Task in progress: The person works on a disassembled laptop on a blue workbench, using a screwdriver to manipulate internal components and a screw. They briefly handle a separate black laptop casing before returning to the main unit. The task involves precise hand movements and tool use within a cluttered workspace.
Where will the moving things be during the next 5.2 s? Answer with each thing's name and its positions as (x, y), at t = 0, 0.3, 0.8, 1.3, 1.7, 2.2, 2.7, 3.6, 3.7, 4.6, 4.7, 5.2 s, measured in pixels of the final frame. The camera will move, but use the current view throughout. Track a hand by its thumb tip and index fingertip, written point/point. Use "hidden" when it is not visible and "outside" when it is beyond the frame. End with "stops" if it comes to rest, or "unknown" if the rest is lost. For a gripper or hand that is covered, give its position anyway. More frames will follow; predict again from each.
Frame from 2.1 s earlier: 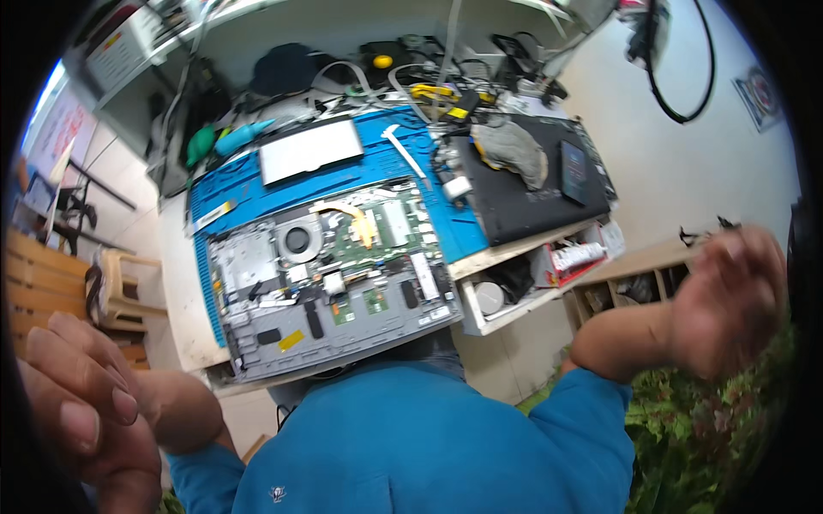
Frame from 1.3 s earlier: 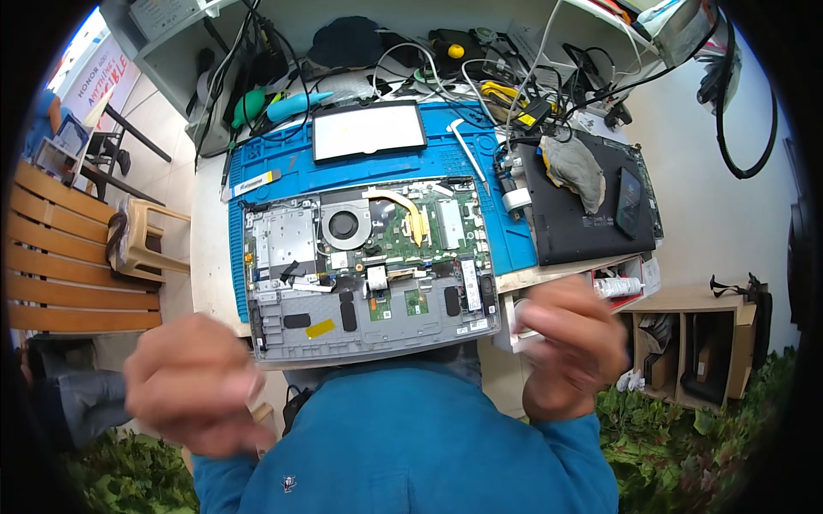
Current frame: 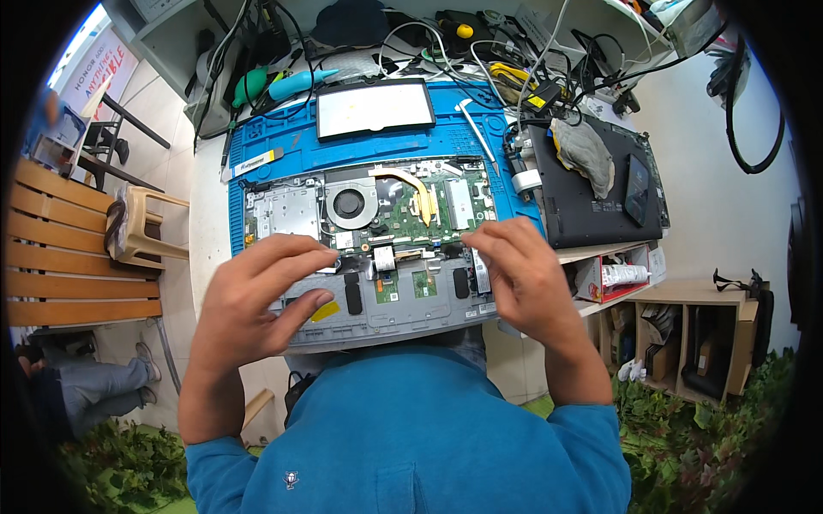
left hand: (323, 296)/(332, 257) (352, 273)/(363, 248) (364, 264)/(396, 245) (373, 267)/(410, 244) (376, 253)/(413, 244) (377, 250)/(417, 238) (438, 256)/(451, 217) (455, 164)/(460, 153) (455, 161)/(462, 153) (457, 167)/(458, 164) stops
right hand: (489, 264)/(470, 239) (462, 270)/(444, 246) (459, 270)/(441, 243) (473, 278)/(465, 244) (488, 233)/(495, 228) (484, 229)/(493, 225) (482, 219)/(492, 215) (478, 171)/(482, 164) (478, 168)/(482, 167) (483, 171)/(483, 170) (484, 175)/(482, 174) (490, 190)/(485, 183)

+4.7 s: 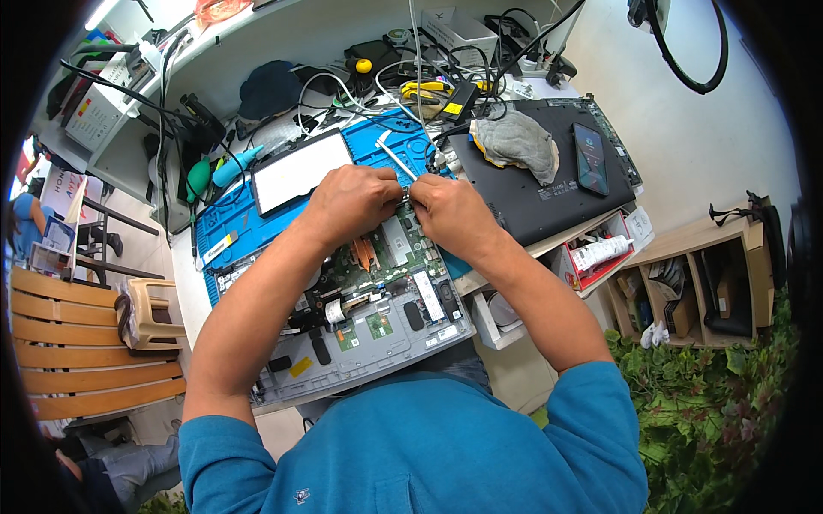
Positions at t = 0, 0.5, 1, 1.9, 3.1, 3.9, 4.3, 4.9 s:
left hand: (391, 204)/(391, 202) (390, 202)/(395, 199) (396, 197)/(393, 185) (392, 200)/(393, 188) (397, 200)/(396, 188) (395, 205)/(394, 190) (397, 203)/(395, 189) (251, 238)/(247, 214)
right hand: (419, 202)/(417, 201) (430, 214)/(424, 209) (419, 194)/(417, 200) (412, 196)/(421, 199) (441, 353)/(459, 289) (438, 356)/(456, 287) (438, 356)/(455, 287) (468, 275)/(469, 256)

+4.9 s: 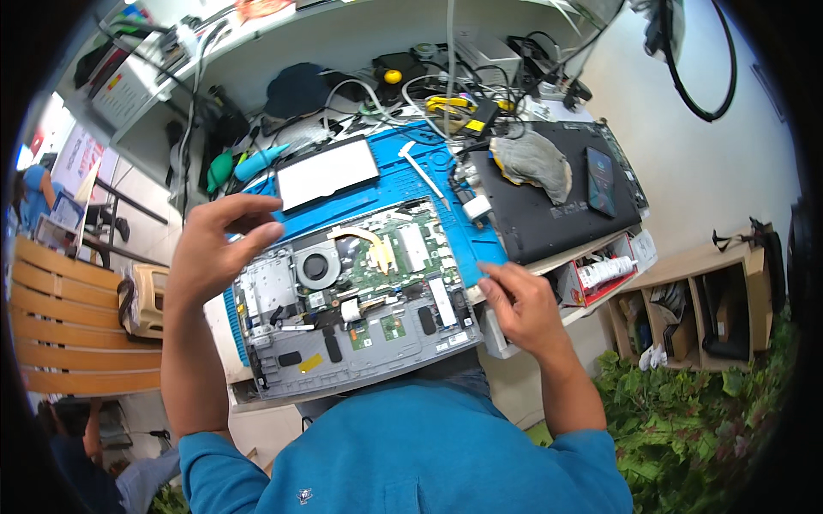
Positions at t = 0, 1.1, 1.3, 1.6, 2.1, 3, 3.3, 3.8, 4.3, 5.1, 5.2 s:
left hand: (278, 230)/(274, 207) (238, 265)/(237, 253) (237, 262)/(236, 253) (233, 261)/(234, 255) (236, 273)/(235, 270) (242, 269)/(244, 276) (242, 271)/(243, 276) (248, 277)/(244, 279) (238, 329)/(237, 316) (281, 400)/(257, 372) (281, 399)/(257, 372)
right hand: (482, 285)/(484, 266) (273, 254)/(269, 243) (261, 258)/(260, 250) (255, 259)/(252, 250) (258, 257)/(256, 257) (257, 261)/(257, 252) (256, 267)/(255, 256) (256, 265)/(255, 257) (387, 236)/(375, 211) (478, 347)/(482, 323) (479, 344)/(483, 321)

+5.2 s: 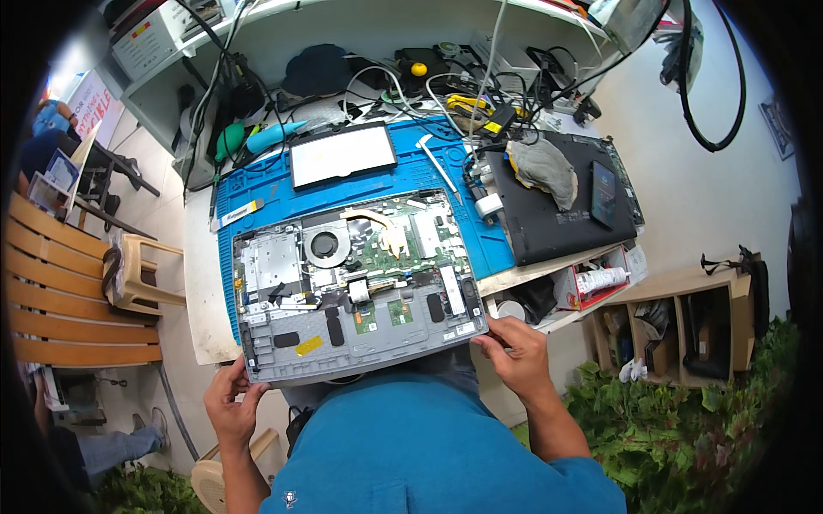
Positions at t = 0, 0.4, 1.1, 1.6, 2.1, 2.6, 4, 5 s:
flat white battery with black edge: (342, 154) (342, 154) (336, 155) (383, 101) (348, 90) (346, 110) stops
black and green screwdriver: (213, 197) (213, 197) (218, 188) (195, 201) (185, 197) (163, 194) (304, 336) (182, 159)
left hand: (269, 385)/(246, 355) (276, 389)/(255, 362) (219, 196)/(212, 188) (195, 214)/(192, 202) (195, 206)/(189, 187) (178, 198)/(169, 193) (332, 360)/(324, 332) (199, 154)/(187, 148)
right hand: (477, 339)/(482, 317) (480, 339)/(480, 318) (378, 177)/(374, 174) (428, 126)/(417, 121) (364, 118)/(363, 116) (383, 173)/(379, 161) (355, 368)/(351, 352) (483, 286)/(485, 268)

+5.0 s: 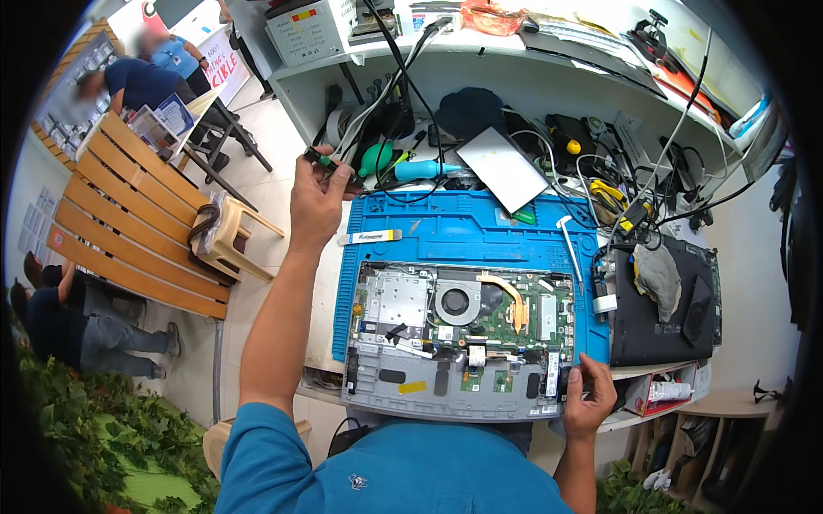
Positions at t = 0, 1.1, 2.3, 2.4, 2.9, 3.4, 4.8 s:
black and green screwdriver: (327, 163) (366, 173) (371, 155) (368, 156) (376, 160) (372, 158) (402, 305)
grey and yellow cloth: (657, 279) (657, 279) (657, 279) (657, 279) (657, 279) (657, 279) (683, 285)
left hand: (346, 165)/(331, 152) (386, 184)/(372, 166) (383, 167)/(378, 157) (375, 167)/(371, 155) (392, 168)/(385, 170) (386, 164)/(377, 159) (422, 339)/(419, 313)
right hand: (575, 373)/(581, 357) (578, 370)/(581, 358) (578, 369)/(581, 357) (578, 370)/(581, 357) (581, 367)/(583, 356) (578, 367)/(581, 356) (677, 292)/(682, 285)

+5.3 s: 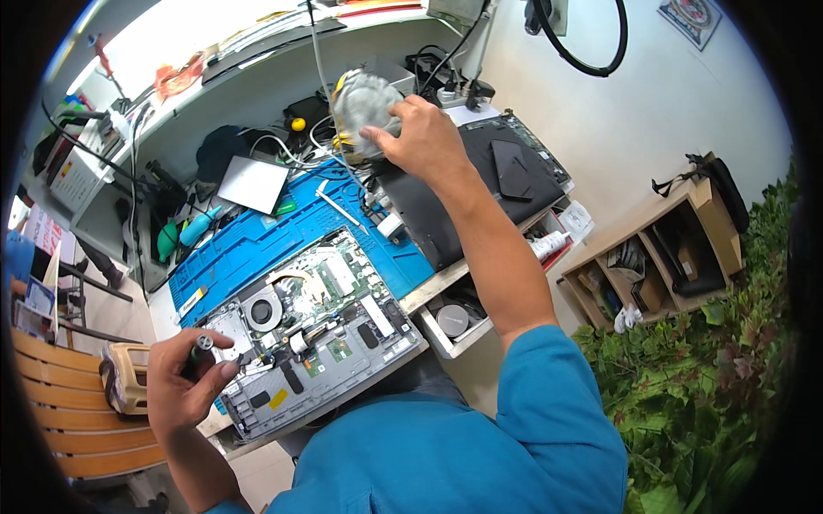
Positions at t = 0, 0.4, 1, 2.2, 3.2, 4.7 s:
black and green screwdriver: (199, 351) (179, 362) (186, 383) (190, 407) (158, 384) (219, 388)
grey and yellow cloth: (368, 113) (356, 154) stops
black smartphone: (511, 170) (510, 162) (357, 113) (369, 136) stops
black laptop bottom cover: (478, 180) (478, 180) (478, 180) (485, 178) (235, 318) (292, 338)
left hand: (235, 365)/(221, 346) (208, 373)/(197, 361) (213, 392)/(205, 381) (219, 417)/(210, 399) (180, 384)/(169, 350) (250, 402)/(216, 368)
right hand: (373, 128)/(400, 119) (496, 172)/(528, 161) (354, 135)/(383, 118) (535, 179)/(541, 172) (443, 289)/(395, 266) (421, 307)/(415, 292)

